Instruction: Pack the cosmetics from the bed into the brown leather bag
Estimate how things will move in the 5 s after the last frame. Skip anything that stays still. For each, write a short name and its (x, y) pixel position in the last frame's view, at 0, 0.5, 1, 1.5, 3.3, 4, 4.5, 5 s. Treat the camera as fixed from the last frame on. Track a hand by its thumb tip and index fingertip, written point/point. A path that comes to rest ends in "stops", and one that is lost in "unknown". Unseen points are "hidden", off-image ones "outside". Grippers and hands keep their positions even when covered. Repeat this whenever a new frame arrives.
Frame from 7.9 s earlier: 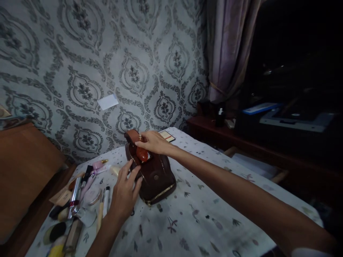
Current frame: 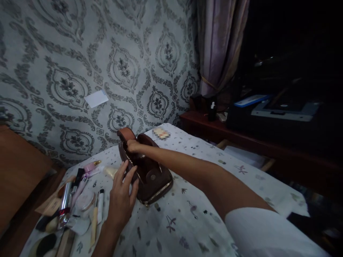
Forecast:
round pink powder compact: (85, 200) (85, 200) (85, 200) (85, 200) (91, 181) (98, 196) (102, 196) (97, 204)
left hand: (134, 179)/(136, 166) (131, 181)/(133, 168) (132, 178)/(134, 169) (116, 203)/(116, 191) (112, 216)/(114, 212) (102, 213)/(93, 196) (91, 210)/(98, 197) (89, 209)/(96, 202)
right hand: (122, 148)/(124, 145) (146, 148)/(147, 151) (147, 164)/(142, 165) (131, 198)/(116, 200) (84, 181)/(87, 179) (100, 189)/(95, 194) (98, 207)/(103, 183) (93, 219)/(98, 187)

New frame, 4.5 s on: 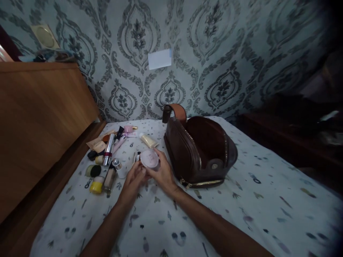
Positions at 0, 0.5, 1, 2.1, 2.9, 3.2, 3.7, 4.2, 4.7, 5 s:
round pink powder compact: (150, 159) (144, 164) (146, 163) (149, 160) (127, 151) stops
beige jar with navy lid: hidden hidden hidden hidden hidden (97, 142) (108, 138) (138, 143) (141, 144) (140, 144)
left hand: (146, 167)/(147, 158) (142, 165)/(144, 162) (142, 164)/(143, 162) (129, 161)/(127, 156) unknown
right hand: (144, 166)/(151, 148) (140, 174)/(148, 149) (141, 172)/(147, 151) (144, 167)/(150, 150) (125, 157)/(129, 144) (129, 156)/(132, 144) (115, 146)/(120, 133) (135, 145)/(141, 137) (141, 147)/(141, 138) (141, 147)/(142, 139)

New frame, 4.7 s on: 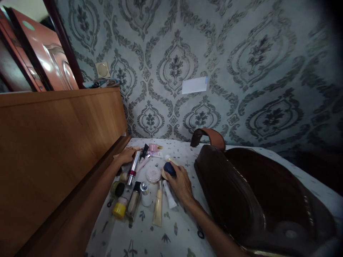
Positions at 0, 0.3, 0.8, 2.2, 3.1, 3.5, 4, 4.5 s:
red jar with gold lid: (131, 153) (131, 152) (136, 157) (180, 201) (195, 205) (199, 205) (194, 207) (206, 210)
left hand: (138, 154)/(138, 150) (134, 150)/(134, 146) (138, 162)/(138, 150) (191, 214)/(179, 184) (209, 223)/(192, 186) (211, 222)/(193, 188) (201, 223)/(187, 191) (202, 230)/(192, 196)
right hand: (168, 172)/(168, 162) (169, 174)/(170, 164) (171, 175)/(170, 166) (194, 207)/(186, 198) (220, 221)/(200, 193) (224, 217)/(202, 194) (218, 213)/(196, 197) (237, 222)/(207, 197)

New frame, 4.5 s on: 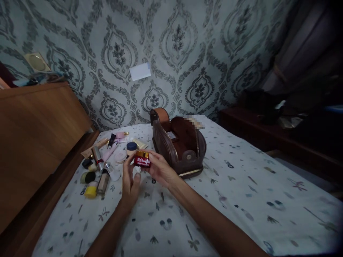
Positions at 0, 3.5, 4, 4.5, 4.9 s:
red jar with gold lid: (142, 159) hidden hidden (168, 132) (168, 132)
left hand: (138, 170)/(134, 155) (172, 159)/(179, 149) (172, 159)/(179, 149) (171, 160)/(178, 149) (153, 155)/(152, 142)

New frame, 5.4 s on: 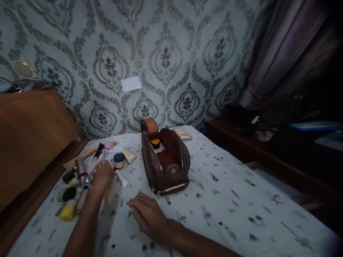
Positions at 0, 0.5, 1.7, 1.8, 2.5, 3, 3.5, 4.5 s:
round pink powder compact: (106, 165) hidden (138, 177) (139, 178) (138, 182) (129, 178) (129, 179) (129, 182)
left hand: (113, 168)/(108, 164) (115, 166)/(111, 162) (128, 177)/(133, 167) (130, 180)/(134, 166) (128, 187)/(134, 169) (120, 178)/(128, 172) (124, 177)/(128, 172) (119, 179)/(126, 179)
right hand: (133, 209)/(126, 208) (135, 207)/(128, 205) (138, 199)/(142, 172) (137, 199)/(143, 171) (134, 196)/(141, 171) (125, 189)/(135, 169) (128, 187)/(135, 169) (124, 189)/(132, 174)

